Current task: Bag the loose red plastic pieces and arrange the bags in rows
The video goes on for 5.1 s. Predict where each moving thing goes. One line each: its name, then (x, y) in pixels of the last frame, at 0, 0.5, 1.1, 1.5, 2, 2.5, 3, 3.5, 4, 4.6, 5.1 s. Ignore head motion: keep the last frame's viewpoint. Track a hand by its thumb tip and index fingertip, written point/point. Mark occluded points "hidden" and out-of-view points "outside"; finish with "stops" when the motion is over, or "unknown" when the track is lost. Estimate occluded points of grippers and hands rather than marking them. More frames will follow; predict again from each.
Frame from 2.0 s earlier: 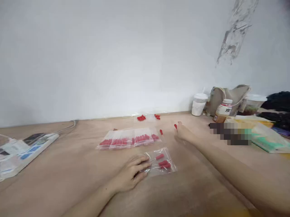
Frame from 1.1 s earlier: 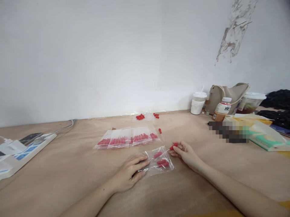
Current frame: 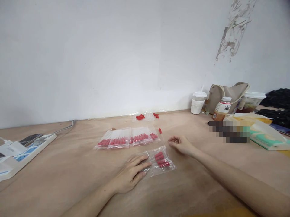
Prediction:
red-capped plastic dropper: (160, 131) (163, 131) (177, 143) (176, 144) (173, 148) (165, 158) hidden hidden hidden hidden hidden
clear zip bag of red pieces: (158, 162) (156, 159) (159, 164) (159, 165) (158, 163) (159, 163) (160, 164) (159, 163) (159, 164) (166, 172) (174, 168)
right hand: (169, 144)/(168, 142) (163, 134)/(162, 129) (174, 143)/(177, 135) (173, 145)/(178, 138) (173, 147)/(173, 143) (169, 154)/(170, 154) (167, 156)/(167, 154) (167, 160)/(170, 154) (170, 169)/(166, 154) (169, 160)/(169, 154) (175, 166)/(175, 151)

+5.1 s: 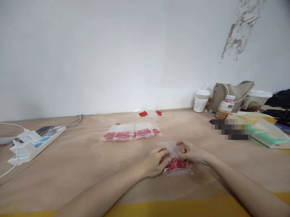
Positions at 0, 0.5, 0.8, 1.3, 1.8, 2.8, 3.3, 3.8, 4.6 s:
clear zip bag of red pieces: (174, 160) (174, 141) (163, 132) (163, 131) (162, 130) (162, 130) (162, 128) (159, 129) (171, 130)
clear zip bag of red pieces: (144, 130) (143, 128) (140, 129) (135, 131) (135, 131) (135, 131) (135, 131) (135, 131) (137, 129)
clear zip bag of red pieces: (156, 130) (154, 126) (150, 127) stops
left hand: (169, 157)/(172, 154) (160, 134)/(159, 132) (155, 137)/(153, 133) (157, 138)/(158, 138) (157, 139)/(158, 139) (158, 137)/(158, 139) (157, 136)/(157, 138) (156, 136)/(158, 137) (148, 144)/(149, 131)
right hand: (175, 158)/(176, 145) (180, 141)/(177, 135) (169, 131)/(165, 129) (175, 141)/(173, 136) (173, 136)/(172, 138) (166, 137)/(164, 137) (161, 137)/(161, 138) (167, 133)/(167, 135) (181, 136)/(185, 134)

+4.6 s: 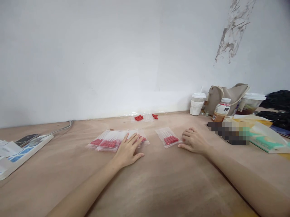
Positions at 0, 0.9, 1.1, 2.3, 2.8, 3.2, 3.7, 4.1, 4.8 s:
clear zip bag of red pieces: (168, 137) (177, 133) stops
clear zip bag of red pieces: (131, 136) (139, 128) (156, 135) (156, 137) (155, 135) (156, 136) (154, 137) (155, 137) (172, 126)
clear zip bag of red pieces: (143, 138) (143, 138) (143, 138) (143, 138) (143, 138) (143, 138) (143, 138) (143, 138) (138, 136)
left hand: (143, 154)/(144, 139) (139, 128)/(143, 128) (154, 138)/(158, 135) (151, 145)/(153, 146) (153, 144)/(153, 145) (152, 145)/(155, 145) (151, 145)/(153, 146) (150, 146)/(152, 147) (144, 145)/(145, 139)
right hand: (179, 142)/(182, 141) (158, 139)/(158, 125) (161, 139)/(158, 131) (168, 141)/(168, 143) (158, 144)/(155, 144) (157, 144)/(156, 145) (164, 141)/(162, 143) (168, 141)/(168, 143) (179, 130)/(177, 129)

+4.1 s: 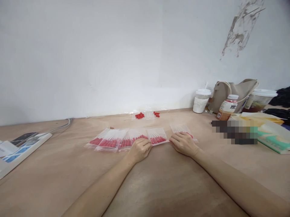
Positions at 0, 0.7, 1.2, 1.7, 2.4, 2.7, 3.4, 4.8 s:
clear zip bag of red pieces: (157, 136) (175, 124) (180, 131) stops
clear zip bag of red pieces: (139, 134) (139, 135) (154, 140) (153, 136) (151, 135) (152, 136) (152, 135) (155, 136)
left hand: (152, 145)/(154, 146) (146, 144)/(146, 138) (156, 148)/(160, 144) (149, 145)/(151, 144) (143, 143)/(150, 139) (145, 145)/(148, 143) (146, 144)/(146, 145) (147, 144)/(150, 145)
right hand: (171, 140)/(171, 142) (183, 129)/(180, 128) (183, 143)/(180, 139) (162, 144)/(158, 142) (162, 140)/(159, 140) (164, 139)/(161, 140) (161, 141)/(160, 141) (165, 140)/(166, 141)

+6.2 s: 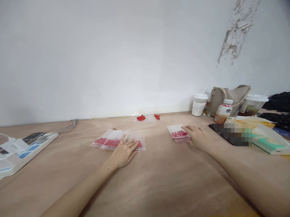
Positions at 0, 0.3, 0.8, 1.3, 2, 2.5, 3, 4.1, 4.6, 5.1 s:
clear zip bag of red pieces: (137, 141) (151, 138) (151, 137) (151, 138) (150, 137) (145, 138) (146, 138) (149, 138) (151, 138) (166, 135)
left hand: (138, 151)/(141, 143) (152, 148)/(155, 140) (144, 146)/(149, 142) (145, 146)/(147, 145) (143, 144)/(142, 147) (147, 146)/(149, 146) (145, 146)/(147, 146) (142, 145)/(145, 145) (145, 147)/(146, 148) (119, 144)/(121, 138)
right hand: (189, 136)/(181, 129) (161, 149)/(157, 142) (157, 144)/(154, 142) (162, 145)/(158, 144) (162, 142)/(163, 146) (152, 146)/(153, 148) (156, 145)/(154, 146) (158, 145)/(155, 145) (158, 144)/(155, 144) (173, 137)/(173, 138)

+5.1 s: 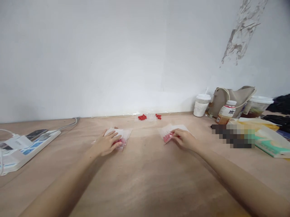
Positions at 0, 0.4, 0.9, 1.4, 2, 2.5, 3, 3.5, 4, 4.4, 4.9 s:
clear zip bag of red pieces: (117, 138) (118, 137) (146, 138) (146, 138) (147, 137) (146, 136) (145, 137) (146, 137) (145, 136) (146, 137) (163, 132)
left hand: (121, 143)/(122, 137) (126, 146)/(130, 141) (149, 146)/(149, 136) (142, 147)/(145, 145) (142, 145)/(141, 146) (149, 146)/(148, 148) (146, 147)/(148, 146) (146, 146)/(147, 146) (141, 143)/(143, 143) (140, 145)/(141, 146) (131, 144)/(130, 136)
right hand: (174, 137)/(174, 139) (165, 146)/(165, 146) (154, 145)/(154, 144) (158, 143)/(157, 145) (157, 144)/(158, 146) (152, 146)/(152, 147) (152, 145)/(152, 146) (151, 145)/(150, 146) (155, 141)/(152, 143) (156, 142)/(153, 143) (170, 132)/(168, 136)

